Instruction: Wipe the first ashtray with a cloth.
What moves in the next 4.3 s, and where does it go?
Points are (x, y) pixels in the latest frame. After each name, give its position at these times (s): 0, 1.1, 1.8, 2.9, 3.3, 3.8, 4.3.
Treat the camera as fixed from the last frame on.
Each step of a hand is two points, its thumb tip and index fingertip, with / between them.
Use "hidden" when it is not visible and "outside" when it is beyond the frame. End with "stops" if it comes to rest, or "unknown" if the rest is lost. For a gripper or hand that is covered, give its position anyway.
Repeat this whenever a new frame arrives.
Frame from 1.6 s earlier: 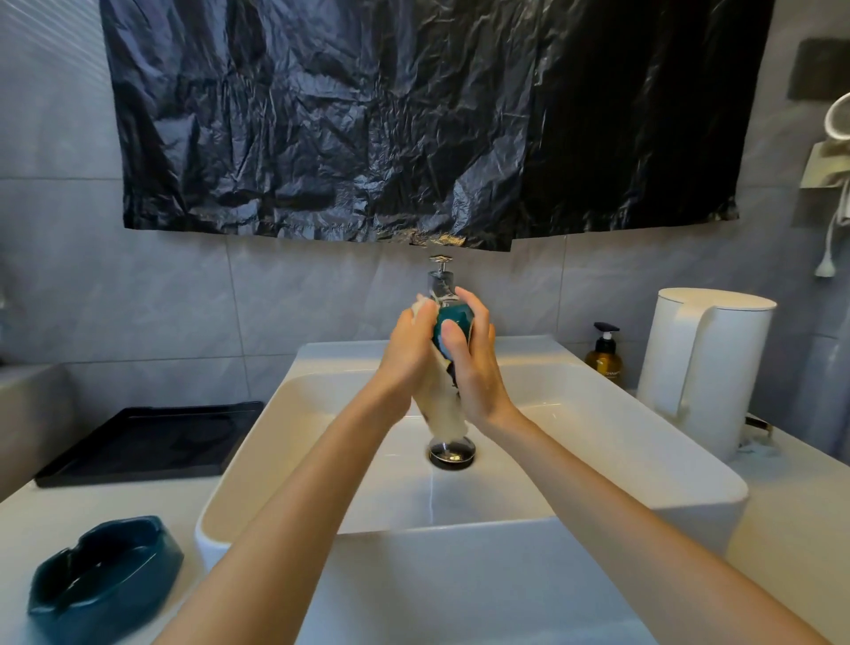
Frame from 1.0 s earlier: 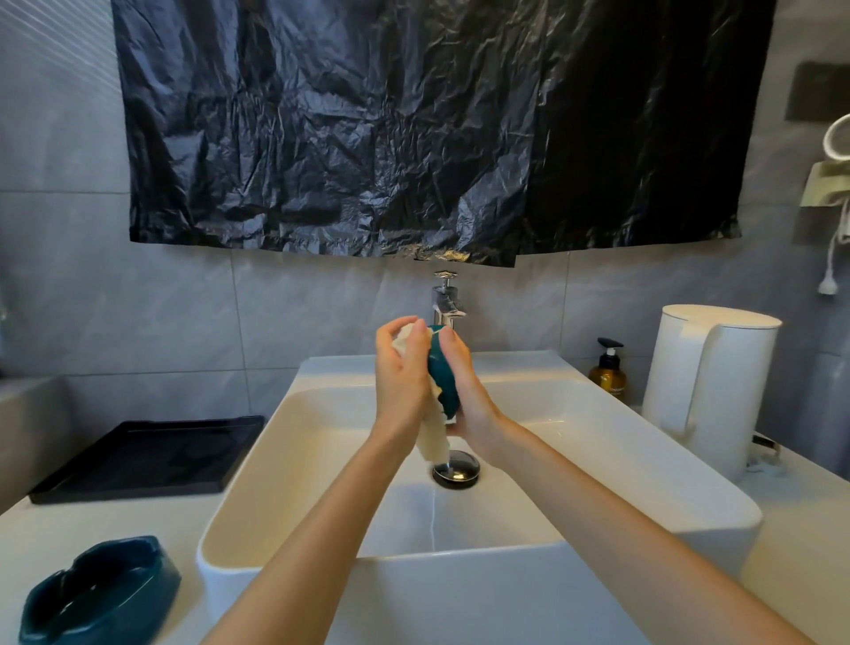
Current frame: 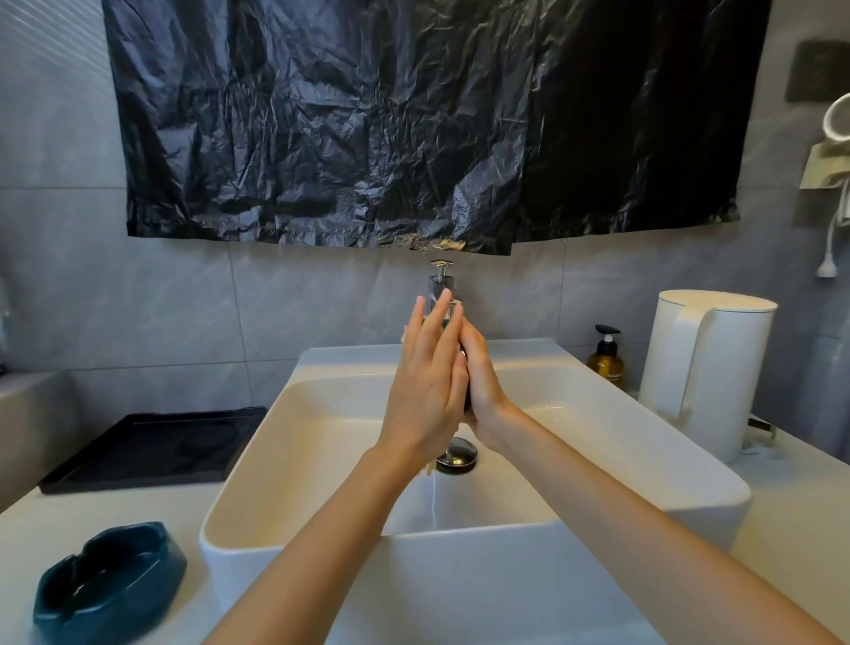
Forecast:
teal faceted ceramic ashtray: (465, 376) (423, 368) (416, 359) (426, 354) (429, 363) (413, 368) (425, 361)
cream cloth with brown dots: (428, 465) (400, 429) (404, 424) (410, 424) (401, 424) (379, 432) (390, 438)
left hand: (441, 334)/(435, 297) (418, 308)/(421, 323) (396, 316)/(399, 333) (398, 318)/(403, 338) (411, 310)/(402, 326) (394, 328)/(391, 337) (409, 325)/(434, 346)
right hand: (454, 320)/(430, 320) (408, 360)/(418, 307) (409, 328)/(420, 307) (407, 354)/(422, 304) (411, 347)/(413, 308) (397, 365)/(409, 311) (409, 346)/(424, 300)

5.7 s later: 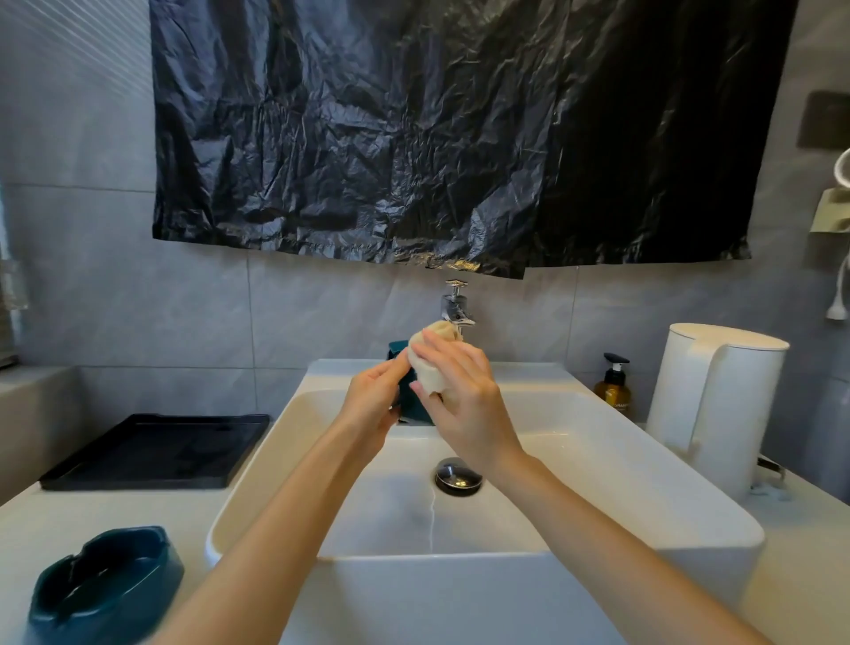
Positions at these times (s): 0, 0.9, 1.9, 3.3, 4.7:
teal faceted ceramic ashtray: (409, 383) (413, 374) (415, 375) (407, 373) (594, 410)
cream cloth with brown dots: (432, 356) (436, 359) (453, 377) (440, 409) (778, 493)
left hand: (411, 350)/(426, 361) (401, 346)/(422, 352) (397, 343)/(421, 347) (388, 346)/(412, 349) (591, 361)/(608, 382)
right hand: (419, 379)/(417, 339) (449, 361)/(430, 336) (461, 358)/(448, 332) (445, 374)/(432, 352) (807, 478)/(770, 453)

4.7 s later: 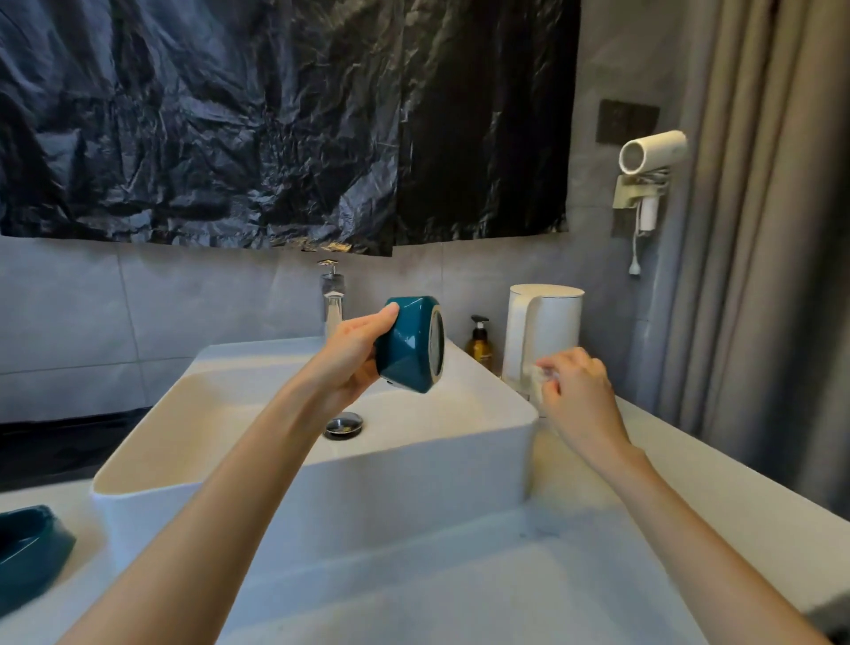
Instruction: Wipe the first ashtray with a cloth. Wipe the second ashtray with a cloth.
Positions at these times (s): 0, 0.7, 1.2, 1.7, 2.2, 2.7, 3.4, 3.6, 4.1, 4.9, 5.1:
teal faceted ceramic ashtray: (409, 343) (478, 426) (295, 634) outside outside outside outside outside outside hidden hidden
teal faceted ceramic ashtray: (20, 555) (20, 555) (20, 555) (20, 555) (20, 555) outside outside outside (203, 329) (366, 335) (370, 341)
cream cloth with brown dots: (538, 386) (634, 529) hidden hidden hidden hidden hidden hidden hidden hidden hidden
left hand: (401, 307)/(417, 322) (470, 394)/(485, 424) (285, 597)/(285, 636) outside outside outside outside outside (167, 339)/(156, 305) (347, 361)/(347, 310) (353, 342)/(352, 328)
right hand: (555, 374)/(540, 363) (509, 453)/(505, 348) outside/(324, 566) outside outside outside outside (12, 473)/outside (203, 348)/(201, 296) (381, 338)/(378, 305) (389, 314)/(392, 308)

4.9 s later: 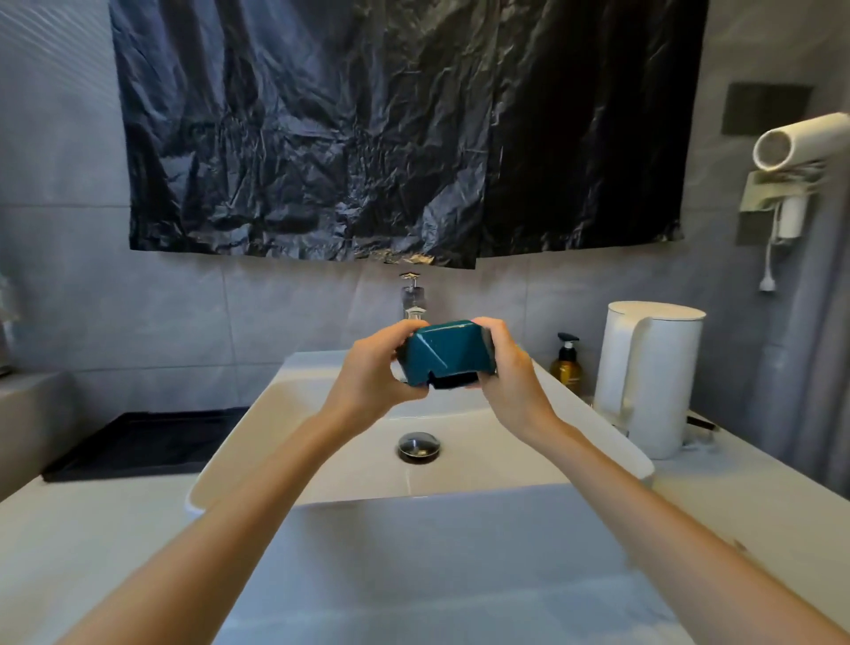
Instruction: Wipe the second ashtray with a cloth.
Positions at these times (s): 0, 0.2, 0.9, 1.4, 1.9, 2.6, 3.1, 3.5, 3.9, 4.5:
teal faceted ceramic ashtray: (446, 354) (450, 360) (450, 397) (426, 389) (414, 373) (413, 375) (401, 367) (405, 365) (411, 367) (403, 355)
cream cloth with brown dots: hidden hidden (689, 560) (513, 375) (438, 345) (442, 352) (426, 365) (425, 383) (428, 370) (423, 374)
left hand: (429, 385)/(431, 331) (436, 365)/(434, 350) (447, 388)/(430, 404) (410, 374)/(407, 386) (402, 353)/(399, 359) (403, 342)/(428, 358) (394, 332)/(417, 354) (402, 338)/(412, 341) (404, 339)/(417, 348) (400, 330)/(408, 330)
right hand: (465, 362)/(464, 326) (476, 337)/(478, 329) (687, 571)/(683, 540) (512, 369)/(504, 347) (439, 365)/(432, 327) (433, 354)/(436, 330) (428, 368)/(431, 336) (408, 376)/(398, 345) (419, 356)/(408, 337) (412, 375)/(391, 351)

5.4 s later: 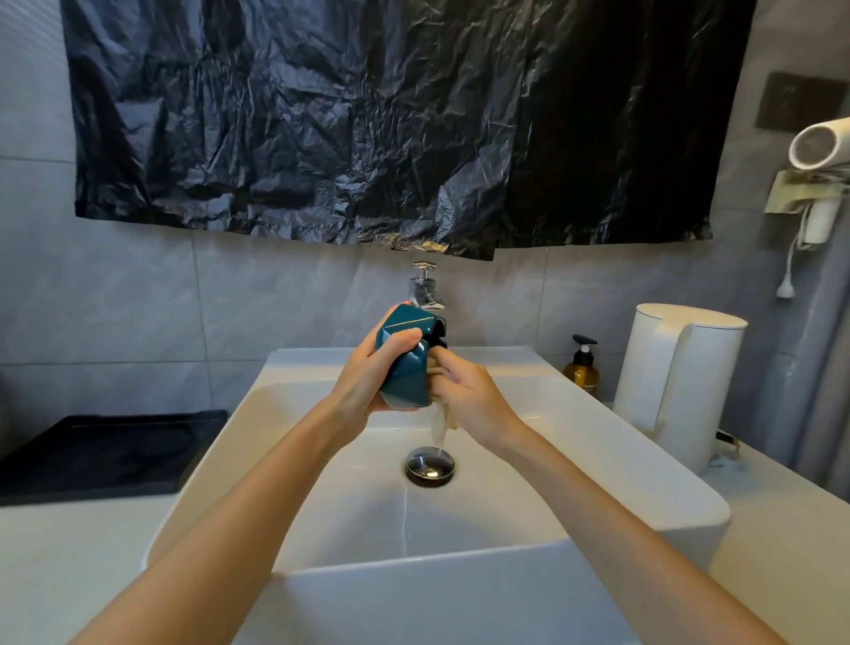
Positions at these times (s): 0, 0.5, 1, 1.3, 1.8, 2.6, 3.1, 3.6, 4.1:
teal faceted ceramic ashtray: (410, 356) (412, 364) (419, 367) (408, 370) (411, 378) (428, 377) (427, 369) (435, 362) (426, 368)
cream cloth with brown dots: (441, 399) (441, 411) (435, 358) (429, 381) (430, 335) (465, 369) (465, 361) (470, 370) (461, 356)
left hand: (415, 330)/(415, 325) (415, 334)/(422, 337) (419, 331)/(444, 354) (407, 333)/(433, 357) (419, 339)/(438, 365) (439, 351)/(441, 351) (439, 345)/(438, 341) (436, 343)/(444, 343) (422, 368)/(415, 356)
right hand: (425, 372)/(402, 359) (431, 374)/(404, 370) (433, 367)/(414, 351) (432, 390)/(404, 377) (423, 355)/(424, 300) (448, 341)/(466, 332) (452, 337)/(474, 325) (471, 350)/(484, 347) (461, 344)/(483, 335)

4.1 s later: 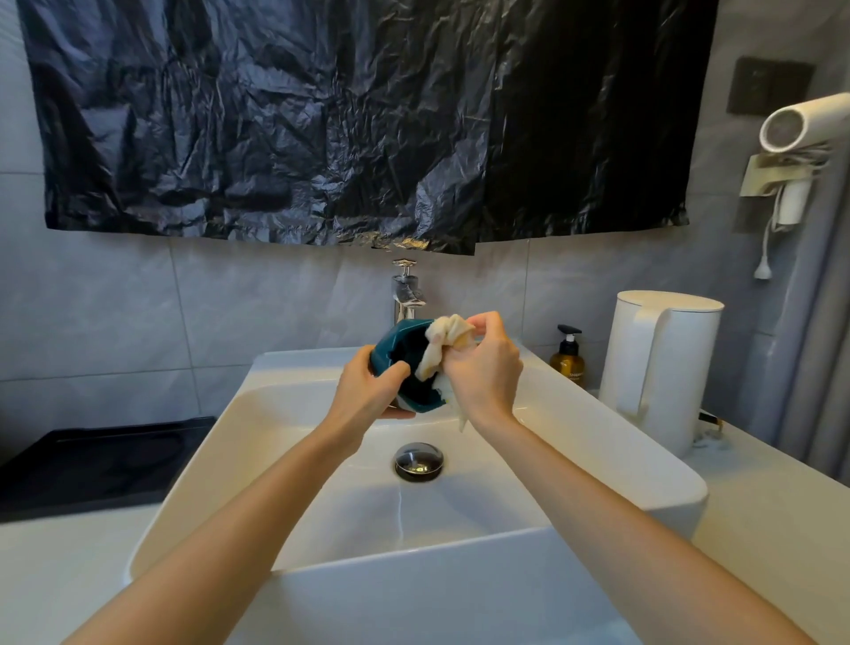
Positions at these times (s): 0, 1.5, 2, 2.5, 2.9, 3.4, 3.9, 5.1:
teal faceted ceramic ashtray: (409, 364) (380, 365) (391, 362) (397, 354) (400, 350) (392, 341) (413, 375) (389, 344)
cream cloth with brown dots: (444, 351) (485, 403) (434, 398) (416, 413) (404, 430) (391, 423) (435, 347) (400, 397)
left hand: (405, 365)/(398, 354) (360, 353)/(354, 352) (379, 353)/(371, 355) (380, 348)/(372, 348) (383, 350)/(373, 352) (370, 336)/(360, 335) (416, 367)/(397, 346) (372, 342)/(360, 331)
right hand: (443, 339)/(464, 329) (467, 371)/(491, 339) (423, 347)/(454, 322) (424, 349)/(424, 369) (410, 374)/(428, 361) (399, 371)/(394, 375) (441, 341)/(441, 299) (393, 375)/(389, 375)

